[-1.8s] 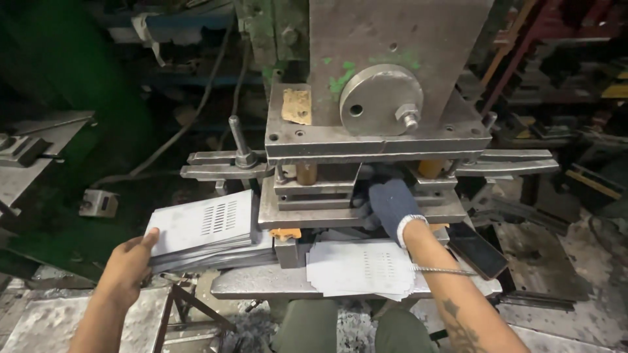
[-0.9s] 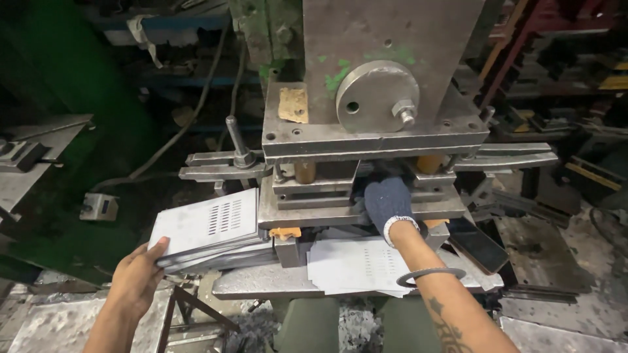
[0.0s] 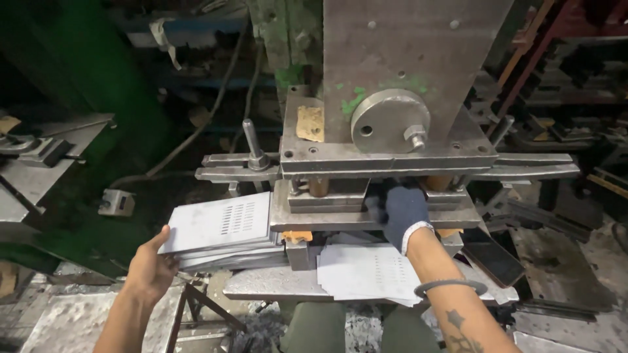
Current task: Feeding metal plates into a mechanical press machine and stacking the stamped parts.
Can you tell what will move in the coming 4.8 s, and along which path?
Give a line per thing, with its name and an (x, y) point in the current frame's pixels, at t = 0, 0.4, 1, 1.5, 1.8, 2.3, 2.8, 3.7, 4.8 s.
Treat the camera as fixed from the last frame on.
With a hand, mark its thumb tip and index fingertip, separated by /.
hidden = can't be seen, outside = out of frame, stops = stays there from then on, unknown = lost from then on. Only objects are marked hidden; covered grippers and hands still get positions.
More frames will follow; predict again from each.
slotted grey metal plate: (394, 183) (393, 240) (369, 272) (369, 272) (369, 272) (369, 272) (369, 272) hidden hidden
slotted grey metal plate: (218, 222) (215, 225) (180, 231) (388, 221) (397, 176) (399, 175) (399, 175) (386, 255) (369, 270)
slotted grey metal plate: hidden hidden (217, 221) (217, 221) (217, 221) (217, 221) (217, 221) (203, 225) (399, 177)
left hand: (165, 229)/(178, 229) (165, 234)/(171, 239) (125, 248)/(137, 250) (318, 225)/(332, 225) (301, 233)/(317, 235) (158, 233)/(152, 234) (155, 237)/(160, 248) (145, 247)/(153, 247) (300, 220)/(315, 222)
right hand: (383, 192)/(376, 198) (394, 278)/(397, 274) (385, 302)/(376, 319) (375, 259)/(370, 247) (380, 199)/(378, 201) (385, 193)/(388, 201) (386, 196)/(390, 200) (402, 277)/(402, 277) (385, 199)/(383, 201)

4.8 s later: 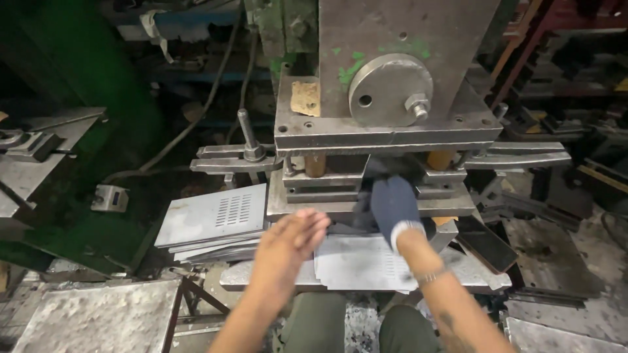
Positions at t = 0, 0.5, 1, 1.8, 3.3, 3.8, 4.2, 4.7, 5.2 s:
slotted grey metal plate: (394, 168) (397, 165) (394, 163) (392, 170) (367, 260) stops
slotted grey metal plate: (212, 216) (212, 216) (212, 216) (212, 216) (248, 209) (382, 215) (399, 165) stops
left hand: (296, 210)/(311, 212) (163, 216)/(161, 222) (177, 221)/(172, 224) (173, 224)/(180, 222) (204, 267)/(213, 263) (311, 237)/(323, 234) (287, 214)/(299, 212) (172, 221)/(172, 226) (177, 221)/(176, 222)
right hand: (381, 190)/(379, 192) (387, 179)/(389, 187) (385, 183)/(389, 190) (376, 187)/(388, 196) (351, 299)/(347, 286) (374, 263)/(372, 250) (383, 188)/(383, 191) (386, 181)/(388, 189) (388, 182)/(391, 188)

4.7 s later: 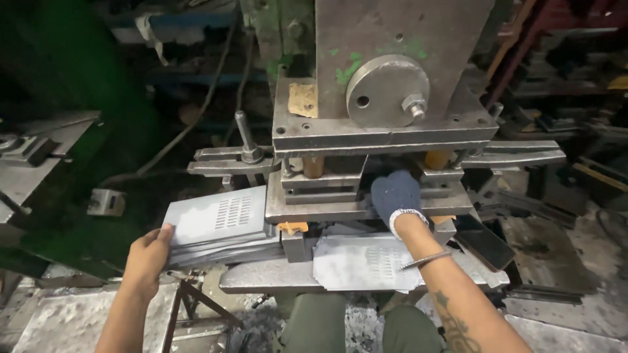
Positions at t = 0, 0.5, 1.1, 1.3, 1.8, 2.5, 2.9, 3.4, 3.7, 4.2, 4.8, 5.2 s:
slotted grey metal plate: (392, 165) (395, 161) (392, 166) (393, 170) (378, 263) (365, 265) stops
slotted grey metal plate: (215, 217) (215, 217) (215, 217) (205, 216) (199, 218) (197, 234) (404, 249) (393, 178) (392, 166) (395, 165) (392, 172) (391, 165)
slotted grey metal plate: hidden hidden hidden hidden hidden hidden (201, 219) (217, 215) (214, 216) (214, 216) (214, 216) (207, 215)
left hand: (169, 224)/(169, 228) (174, 223)/(173, 224) (163, 224)/(170, 228) (152, 231)/(160, 238) (135, 244)/(143, 244) (124, 270)/(141, 269) (157, 216)/(147, 224) (181, 221)/(170, 228) (174, 221)/(169, 227) (174, 220)/(180, 224) (161, 230)/(167, 231) (146, 234)/(155, 238)
right hand: (383, 181)/(386, 189) (385, 182)/(389, 188) (382, 179)/(381, 188) (373, 181)/(383, 190) (396, 284)/(399, 281) (367, 293)/(358, 309) (397, 259)/(387, 257) (384, 191)/(372, 193) (378, 184)/(378, 195) (381, 183)/(384, 190) (381, 187)/(382, 191) (375, 187)/(384, 194)

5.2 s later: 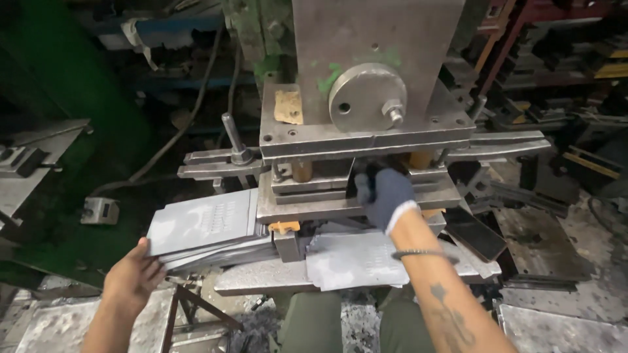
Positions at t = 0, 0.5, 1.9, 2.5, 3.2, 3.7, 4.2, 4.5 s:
slotted grey metal plate: (377, 165) (357, 256) (358, 256) (358, 256) (358, 256) hidden hidden hidden
slotted grey metal plate: (199, 223) (215, 237) (382, 163) (380, 162) (377, 167) (364, 257) (347, 261) (347, 261)
slotted grey metal plate: hidden (205, 216) (205, 216) (205, 216) (205, 216) (178, 223) (373, 200) (392, 186)
left hand: (139, 245)/(148, 248) (147, 261)/(161, 257) (162, 238)/(162, 239) (165, 238)/(161, 237) (149, 240)/(156, 242) (109, 247)/(121, 243) (307, 216)/(320, 216) (224, 215)/(231, 215)
right hand: (362, 186)/(371, 193) (384, 270)/(369, 284) (372, 178)/(374, 186) (371, 177)/(374, 184) (363, 186)/(362, 187) (389, 273)/(379, 279) (366, 221)/(356, 223) (358, 189)/(348, 193)

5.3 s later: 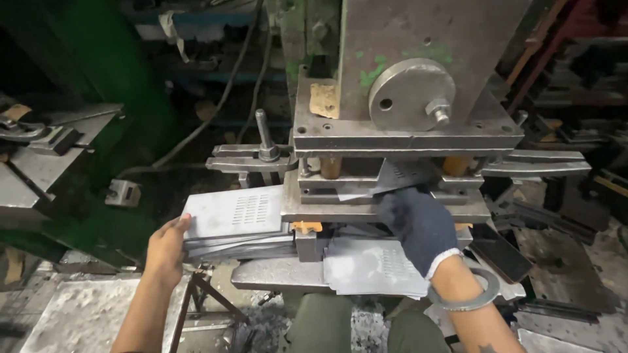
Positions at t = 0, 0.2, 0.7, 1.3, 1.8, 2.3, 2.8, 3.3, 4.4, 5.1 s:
slotted grey metal plate: (400, 177) (407, 174) (411, 171) (409, 175) (404, 168) (402, 175) (400, 177) (386, 197) (380, 268) (380, 268)
slotted grey metal plate: (233, 213) (233, 213) (233, 213) (233, 213) (233, 213) (233, 213) (233, 213) (233, 213) (414, 176) (411, 172)
left hand: (186, 219)/(188, 219) (192, 223)/(192, 220) (192, 222)/(193, 219) (191, 221)/(192, 220) (189, 221)/(188, 221) (188, 222)/(187, 223) (181, 221)/(185, 222) (167, 228)/(174, 232) (331, 221)/(343, 220) (184, 214)/(166, 217)
right hand: (404, 194)/(398, 197) (393, 189)/(383, 204) (403, 186)/(404, 192) (398, 198)/(401, 203) (394, 188)/(397, 196) (394, 192)/(396, 201) (392, 191)/(394, 200) (395, 226)/(393, 223) (401, 190)/(404, 190) (398, 191)/(402, 198)

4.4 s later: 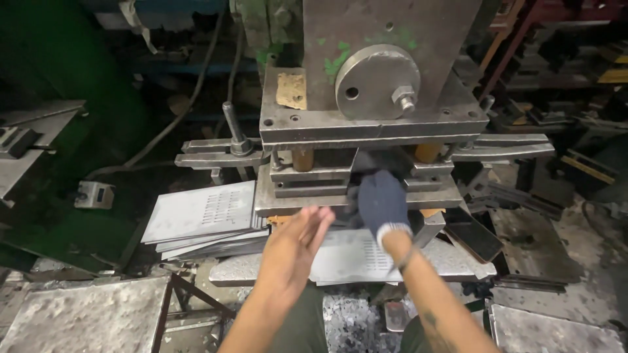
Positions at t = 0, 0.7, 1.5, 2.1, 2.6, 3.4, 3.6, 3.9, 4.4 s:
slotted grey metal plate: (380, 162) (379, 158) (378, 159) (363, 246) (353, 254) stops
slotted grey metal plate: (199, 212) (199, 212) (199, 212) (184, 216) (209, 227) (382, 157) (382, 158) (379, 159) (374, 162)
left hand: (298, 210)/(311, 209) (151, 213)/(132, 216) (147, 226)/(154, 229) (122, 242)/(129, 245) (136, 249)/(152, 250) (202, 212)/(212, 210) (137, 222)/(137, 218) (150, 232)/(149, 230) (136, 237)/(143, 240)
right hand: (369, 177)/(372, 177) (368, 178)/(372, 184) (373, 170)/(367, 171) (387, 273)/(372, 277) (371, 269)/(363, 292) (371, 175)/(369, 187) (376, 171)/(378, 180) (371, 177)/(375, 186) (368, 184)/(372, 186)

